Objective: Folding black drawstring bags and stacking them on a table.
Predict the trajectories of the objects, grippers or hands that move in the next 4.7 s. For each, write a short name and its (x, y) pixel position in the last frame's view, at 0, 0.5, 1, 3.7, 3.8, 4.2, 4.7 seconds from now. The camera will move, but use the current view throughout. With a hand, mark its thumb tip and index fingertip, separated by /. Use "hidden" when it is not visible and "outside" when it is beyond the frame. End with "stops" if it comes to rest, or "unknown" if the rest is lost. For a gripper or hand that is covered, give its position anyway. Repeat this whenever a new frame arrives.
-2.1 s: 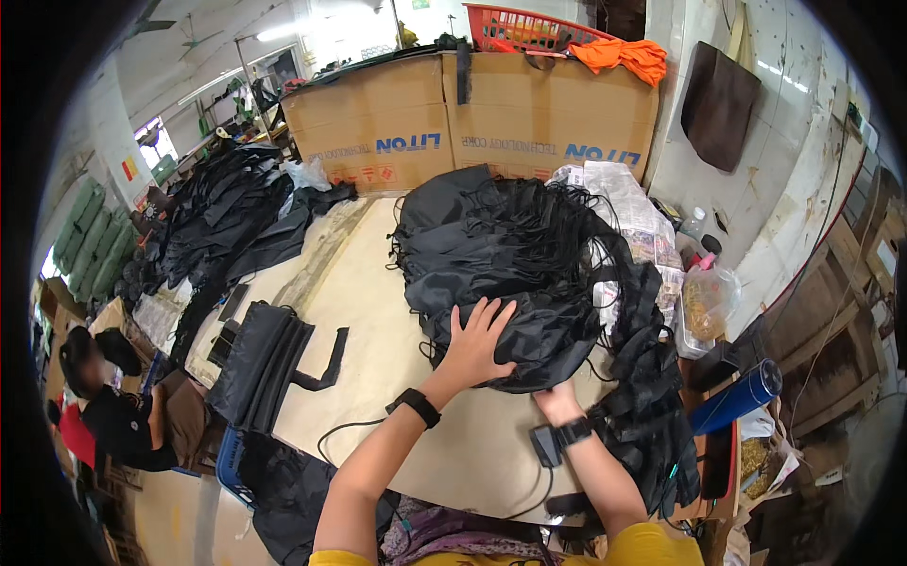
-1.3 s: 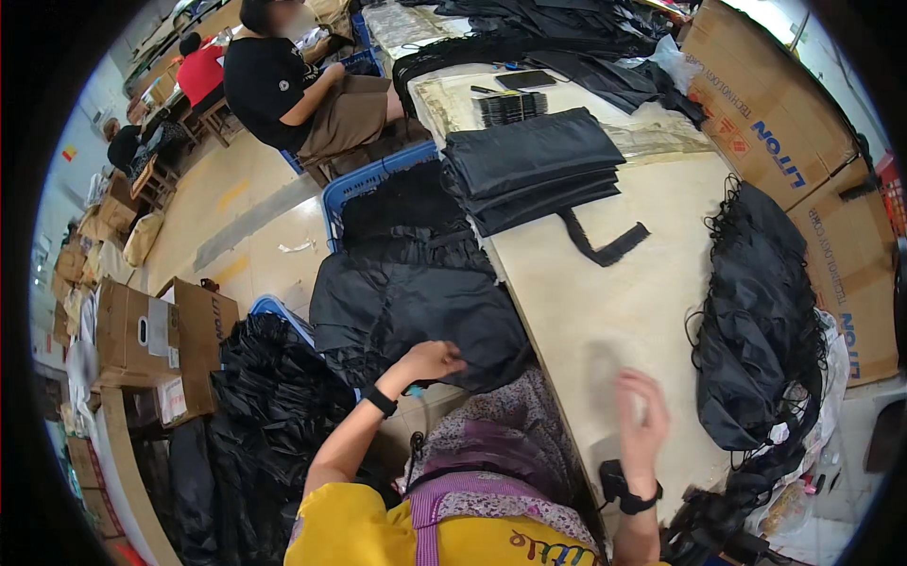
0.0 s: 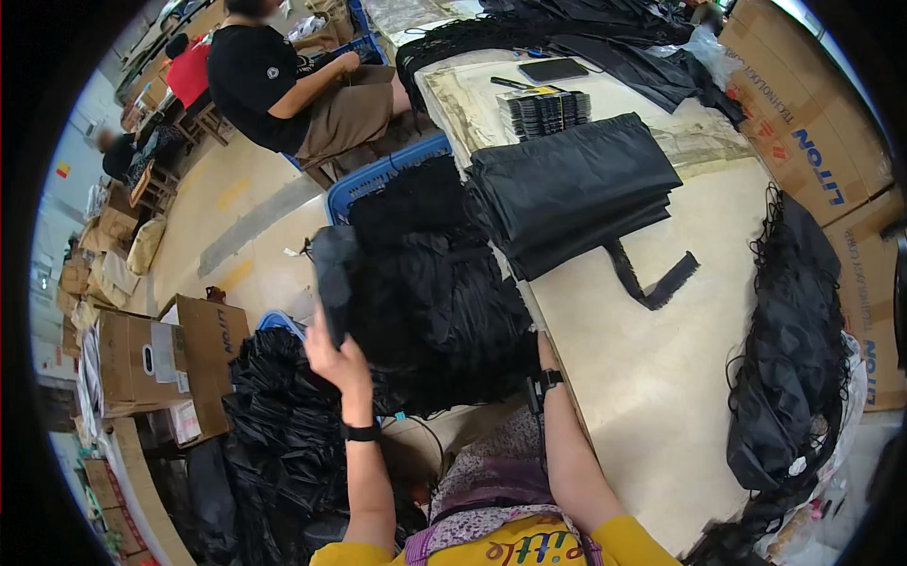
bundle of black drawstring bags: (446, 318) (446, 318) (465, 330) (499, 310) (475, 325) (452, 334) (437, 333)
black drawstring bag: (354, 304) (239, 287) (396, 307) (412, 313) (393, 329) (377, 339) (360, 336)
left hand: (336, 332)/(318, 304) (164, 372)/(151, 375) (458, 341)/(433, 315) (511, 334)/(490, 333) (483, 345)/(464, 343) (458, 359)/(455, 359) (441, 376)/(443, 364)
right hand: (520, 319)/(542, 313) (510, 332)/(530, 322) (513, 330)/(532, 320) (580, 378)/(595, 369) (573, 431)/(584, 421) (518, 362)/(514, 359) (518, 333)/(507, 331)

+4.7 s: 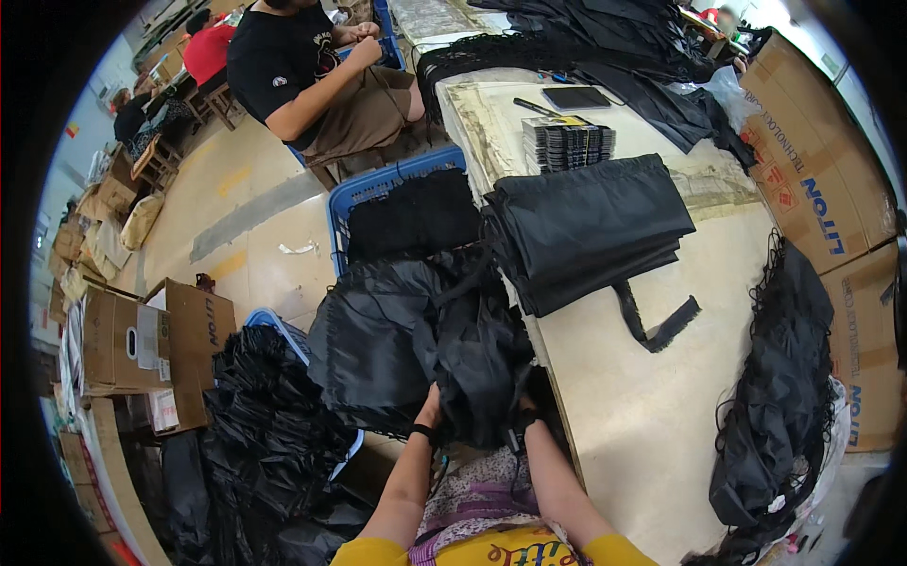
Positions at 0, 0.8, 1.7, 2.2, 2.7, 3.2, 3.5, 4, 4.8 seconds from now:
bundle of black drawstring bags: (446, 347) (444, 405) (858, 377) (800, 427) (814, 458) (813, 437) (824, 413) (818, 438) (818, 438)
black drawstring bag: hidden hidden hidden hidden (816, 535) (816, 535) (837, 505) hidden (689, 466)
black drawstring bag: (371, 342) (350, 327) hidden (862, 436) stops
left hand: (447, 390)/(449, 378) (429, 389)/(430, 362) unknown
right hand: (527, 356)/(516, 352) (561, 343)/(547, 332) (753, 409)/(756, 385) (779, 464)/(786, 444) (765, 524)/(773, 499) (810, 486)/(808, 493) (839, 493)/(847, 505) (843, 459)/(843, 455) (661, 530)/(683, 514)

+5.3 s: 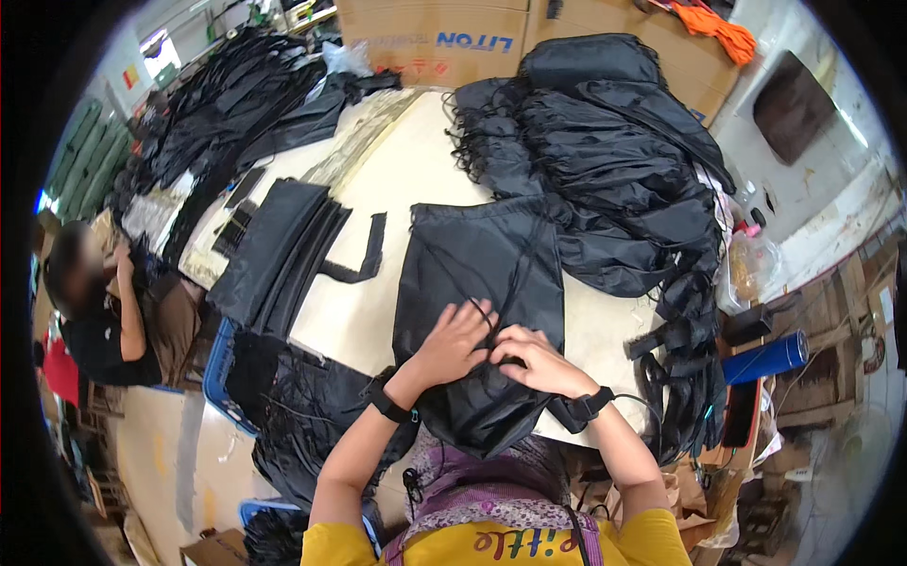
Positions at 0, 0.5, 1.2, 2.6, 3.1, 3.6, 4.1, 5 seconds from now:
black drawstring bag: (479, 314) (479, 314) (456, 312) (442, 301) (450, 298) (445, 307) (430, 330) (445, 345)
left hand: (483, 353)/(481, 312) (425, 277)/(430, 250) (406, 305)/(430, 274) (399, 328)/(385, 316) (430, 326)/(418, 294) (482, 355)/(459, 313) (477, 356)/(462, 326) (448, 356)/(424, 312)
right hand: (504, 368)/(501, 358) (523, 397)/(489, 347) (507, 396)/(468, 352) (493, 336)/(504, 312) (497, 315)/(507, 332) (508, 256)/(513, 239) (507, 363)/(470, 349) (497, 397)/(469, 364)

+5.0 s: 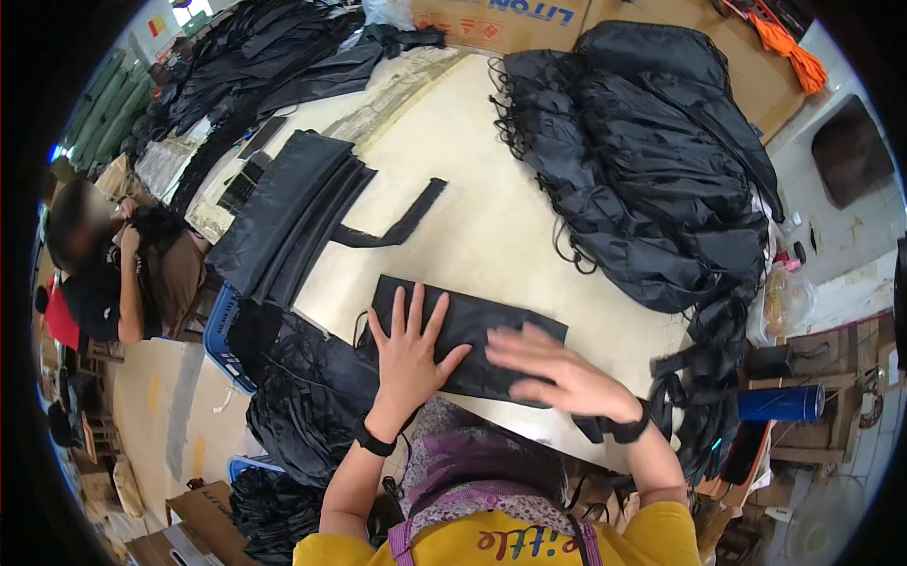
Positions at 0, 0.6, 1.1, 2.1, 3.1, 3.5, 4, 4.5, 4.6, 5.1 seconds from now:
black drawstring bag: (465, 342) (474, 352) (474, 352) (459, 344) (258, 193) (275, 202) (264, 210) (247, 195) (247, 195) (272, 194)
left hand: (464, 347)/(444, 296) (501, 360)/(480, 306) (591, 367)/(598, 355) (446, 330)/(415, 282) (210, 179)/(215, 163) (295, 221)/(286, 199) (137, 200)/(176, 169) (209, 168)/(218, 168) (250, 180)/(245, 176) (294, 262)/(268, 202)
right hand: (514, 404)/(488, 364) (538, 304)/(539, 268) (457, 276)/(443, 247) (481, 380)/(477, 325) (282, 175)/(278, 174) (301, 195)/(303, 191) (293, 188)/(315, 186) (241, 325)/(242, 329) (245, 322)/(247, 330) (328, 165)/(339, 152)

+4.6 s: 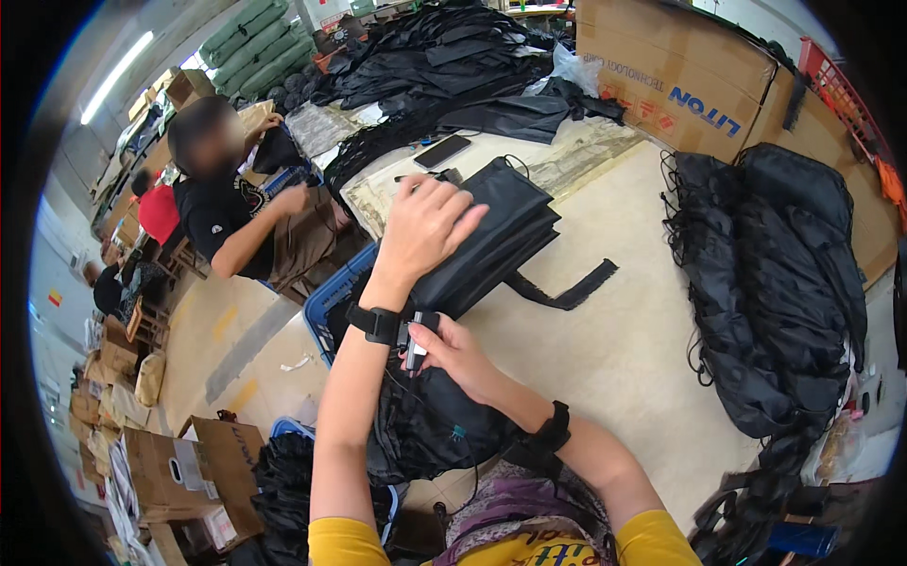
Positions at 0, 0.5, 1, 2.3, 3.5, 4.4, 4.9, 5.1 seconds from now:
black drawstring bag: (479, 219) (471, 220) (471, 221) (473, 228) (475, 235) (479, 249) (468, 229) (462, 227)
black drawstring bag: (825, 255) (825, 255) (825, 255) (825, 255) (825, 255) (825, 255) (825, 255) (836, 273)
left hand: (470, 203)/(463, 196) (466, 288)/(461, 224) (441, 285)/(454, 237) (443, 293)/(454, 250) (462, 278)/(458, 249) (458, 273)/(450, 241) (432, 251)/(430, 227) (423, 268)/(421, 243)
right hand: (413, 327)/(406, 332) (525, 214)/(537, 206) (506, 232)/(506, 242) (468, 280)/(468, 287) (493, 208)/(499, 191) (468, 234)/(482, 204) (761, 233)/(756, 224) (828, 263)/(828, 253)

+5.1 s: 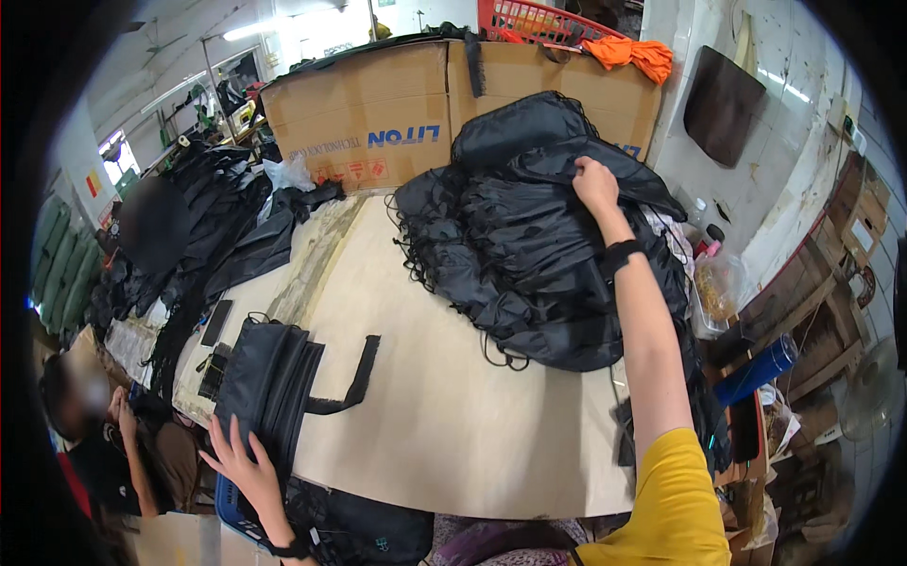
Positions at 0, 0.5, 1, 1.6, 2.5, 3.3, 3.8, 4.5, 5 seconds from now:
black drawstring bag: (602, 170) (534, 152) (458, 386) (462, 404) (467, 430) (471, 435) (485, 430) (479, 446) (476, 444)
left hand: (245, 438)/(230, 421) (331, 469)/(324, 453) (400, 480)/(369, 446) (395, 447)/(383, 430) (392, 447)/(398, 428) (387, 440)/(376, 444) (403, 431)/(389, 424) (474, 479)/(482, 469) (462, 485)/(482, 452)
right hand: (581, 172)/(577, 164) (559, 178)/(554, 165) (556, 432)/(529, 431) (521, 469)/(518, 454) (534, 470)/(516, 452) (582, 457)/(550, 458) (599, 456)/(571, 458) (588, 474)/(566, 471) (584, 465)/(564, 459)

